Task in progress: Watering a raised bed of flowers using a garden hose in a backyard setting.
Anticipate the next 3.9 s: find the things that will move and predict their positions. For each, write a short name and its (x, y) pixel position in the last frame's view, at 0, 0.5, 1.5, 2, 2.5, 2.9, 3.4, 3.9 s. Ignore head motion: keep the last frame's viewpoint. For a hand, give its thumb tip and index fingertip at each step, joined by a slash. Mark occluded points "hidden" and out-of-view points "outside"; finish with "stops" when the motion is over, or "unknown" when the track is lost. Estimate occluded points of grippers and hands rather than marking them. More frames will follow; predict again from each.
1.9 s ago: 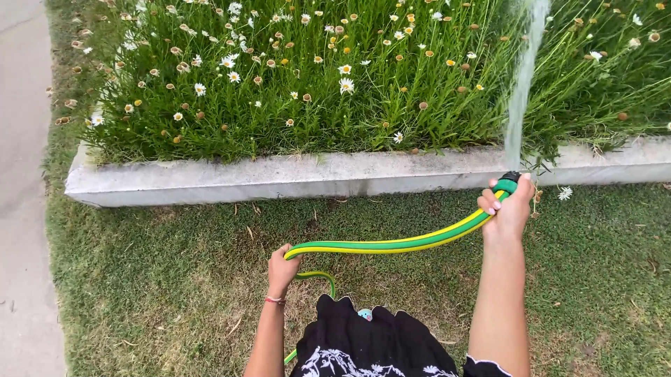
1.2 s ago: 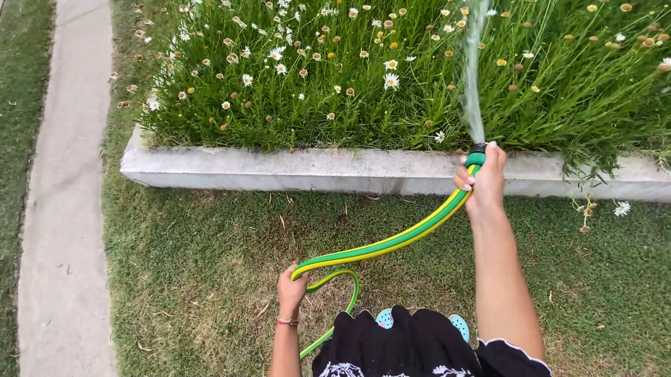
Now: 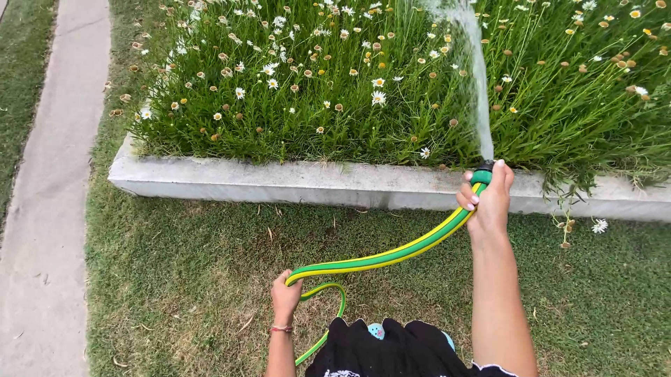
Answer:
green and yellow garden hose: (390, 257) (397, 261) (422, 274) (452, 278) (507, 296) (535, 307) (571, 326) (582, 327)
left hand: (302, 279)/(303, 279) (307, 279)/(308, 282) (320, 279)/(320, 283) (338, 273)/(336, 277) (379, 275)/(378, 279) (400, 275)/(399, 279) (422, 289)/(421, 292) (430, 299)/(428, 303)
right hand: (499, 162)/(490, 165) (512, 176)/(502, 174) (556, 206)/(541, 208) (621, 223)/(603, 223) outside outside outside outside

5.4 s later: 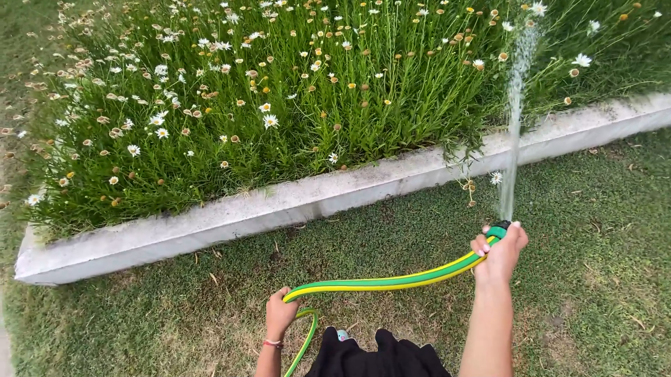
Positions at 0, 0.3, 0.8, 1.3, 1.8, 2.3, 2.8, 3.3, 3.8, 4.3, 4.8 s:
green and yellow garden hose: (398, 283) (381, 280) (352, 283) (321, 279) (295, 266) (278, 278) (276, 280) (278, 282) (283, 286) (289, 283) (301, 288)
left hand: (300, 297)/(300, 301) (287, 294)/(286, 299) (265, 293)/(263, 298) (246, 296)/(241, 303) (233, 307)/(234, 307) (220, 316)/(224, 314) (221, 314)/(223, 310) (219, 313)/(222, 314) (224, 316)/(226, 317) (228, 312)/(230, 312) (236, 316)/(238, 314)
right hand: (516, 224)/(507, 222) (493, 227)/(485, 226) (462, 222)/(452, 221) (416, 204)/(407, 208) (362, 184)/(357, 184) (335, 180)/(326, 185) (333, 184)/(319, 190) (341, 189)/(328, 196) (348, 191)/(341, 195) (356, 190)/(341, 200) (377, 204)/(363, 210)

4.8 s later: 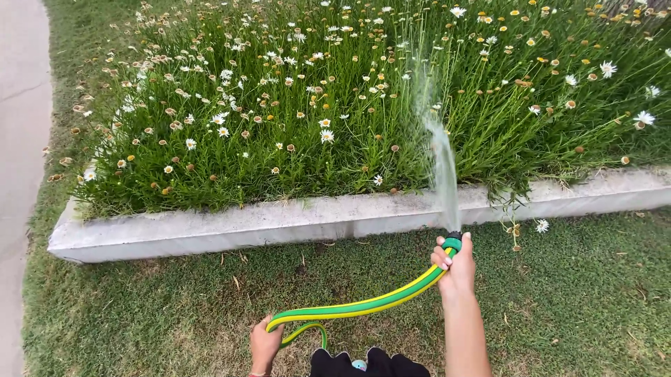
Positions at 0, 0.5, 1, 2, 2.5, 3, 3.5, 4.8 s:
green and yellow garden hose: (365, 307) (398, 312) (417, 317) (455, 340) (465, 336) (471, 335) (481, 340) (522, 337)
left hand: (285, 324)/(286, 323) (306, 325)/(305, 330) (325, 336)/(326, 341) (364, 361)/(365, 365) (372, 358)/(374, 363) (377, 353)/(377, 361) (375, 360)/(375, 367) (399, 344)/(399, 345)
right hand: (466, 232)/(448, 236) (507, 245)/(487, 242) (515, 251)/(498, 251) (553, 282)/(533, 279) (564, 282)/(544, 277) (572, 275)/(552, 273) (592, 269)/(567, 264) outside

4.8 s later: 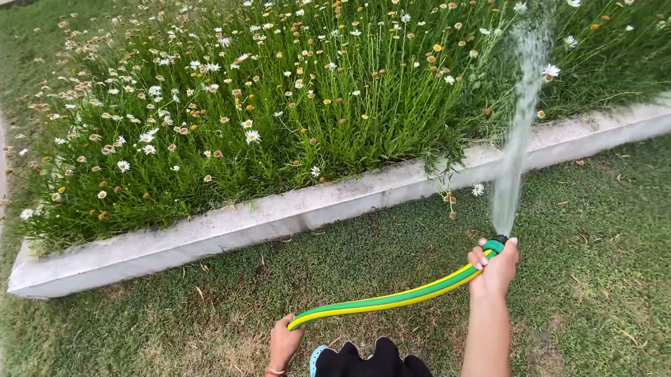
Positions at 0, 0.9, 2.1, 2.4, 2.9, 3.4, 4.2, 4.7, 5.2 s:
green and yellow garden hose: (396, 299) (409, 311) (332, 301) (305, 300) (274, 300) (266, 299) (279, 289) (301, 286) (327, 288)
left hand: (306, 325)/(306, 326) (315, 326)/(312, 328) (254, 313)/(253, 315) (231, 316)/(227, 320) (207, 327)/(204, 328) (204, 333)/(199, 338) (211, 336)/(210, 337) (229, 335)/(228, 341) (254, 345)/(254, 347)
right hand: (513, 239)/(501, 240) (542, 258)/(529, 259) (439, 255)/(429, 258) (402, 248)/(394, 249) (356, 229)/(349, 234) (341, 221)/(334, 226) (350, 214)/(347, 217) (370, 197)/(364, 203) (395, 198)/(391, 206)

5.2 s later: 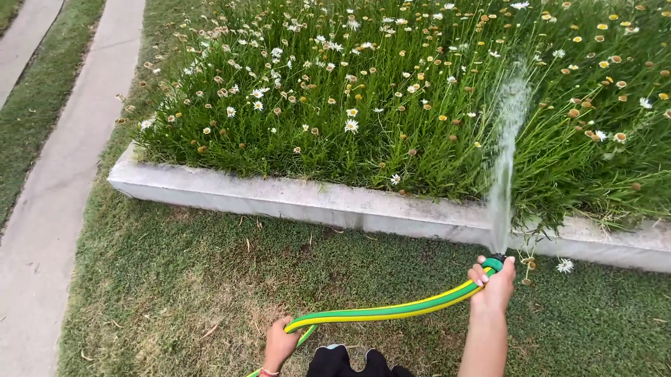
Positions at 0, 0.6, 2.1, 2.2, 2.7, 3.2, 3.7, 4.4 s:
green and yellow garden hose: (396, 312) (413, 336) (364, 322) (369, 328) (363, 331) (369, 329) (375, 324) (396, 327)
left hand: (301, 329)/(302, 331) (321, 367)/(321, 366) outside outside outside outside (286, 371)/outside (301, 366)/(300, 374)
right hand: (510, 258)/(501, 263) (521, 259)/(510, 263) (434, 221)/(429, 223) (440, 218)/(433, 224) (432, 228)/(424, 233) (443, 238)/(438, 246) (454, 233)/(439, 244) (479, 228)/(461, 238)

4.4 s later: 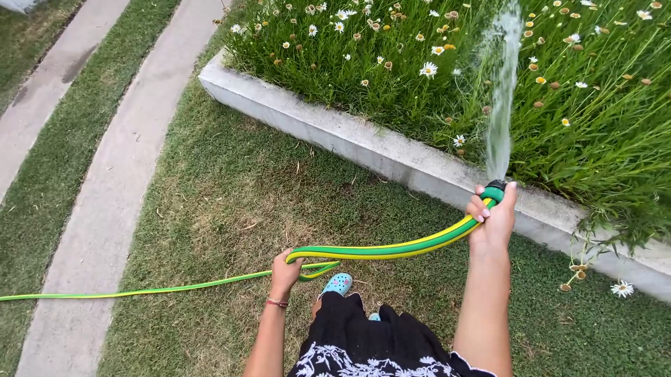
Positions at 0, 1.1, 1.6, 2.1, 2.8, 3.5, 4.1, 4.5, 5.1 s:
green and yellow garden hose: (394, 250) (392, 257) (381, 251) (339, 205) (296, 197) (283, 198) (278, 189) (284, 194) (307, 203)
left hand: (305, 258)/(301, 263) (304, 267)/(302, 268) (294, 252)/(293, 251) (271, 197)/(272, 197) (250, 179)/(248, 181) (239, 187)/(234, 191) (231, 201)/(230, 201) (237, 205)/(236, 204) (259, 194)/(255, 195)
right hand: (515, 179)/(491, 186) (510, 191)/(499, 195) (497, 188)/(477, 193) (444, 141)/(427, 146) (383, 140)/(372, 146) (357, 137)/(347, 143) (337, 115)/(329, 118) (343, 113)/(340, 118) (382, 140)/(368, 146)

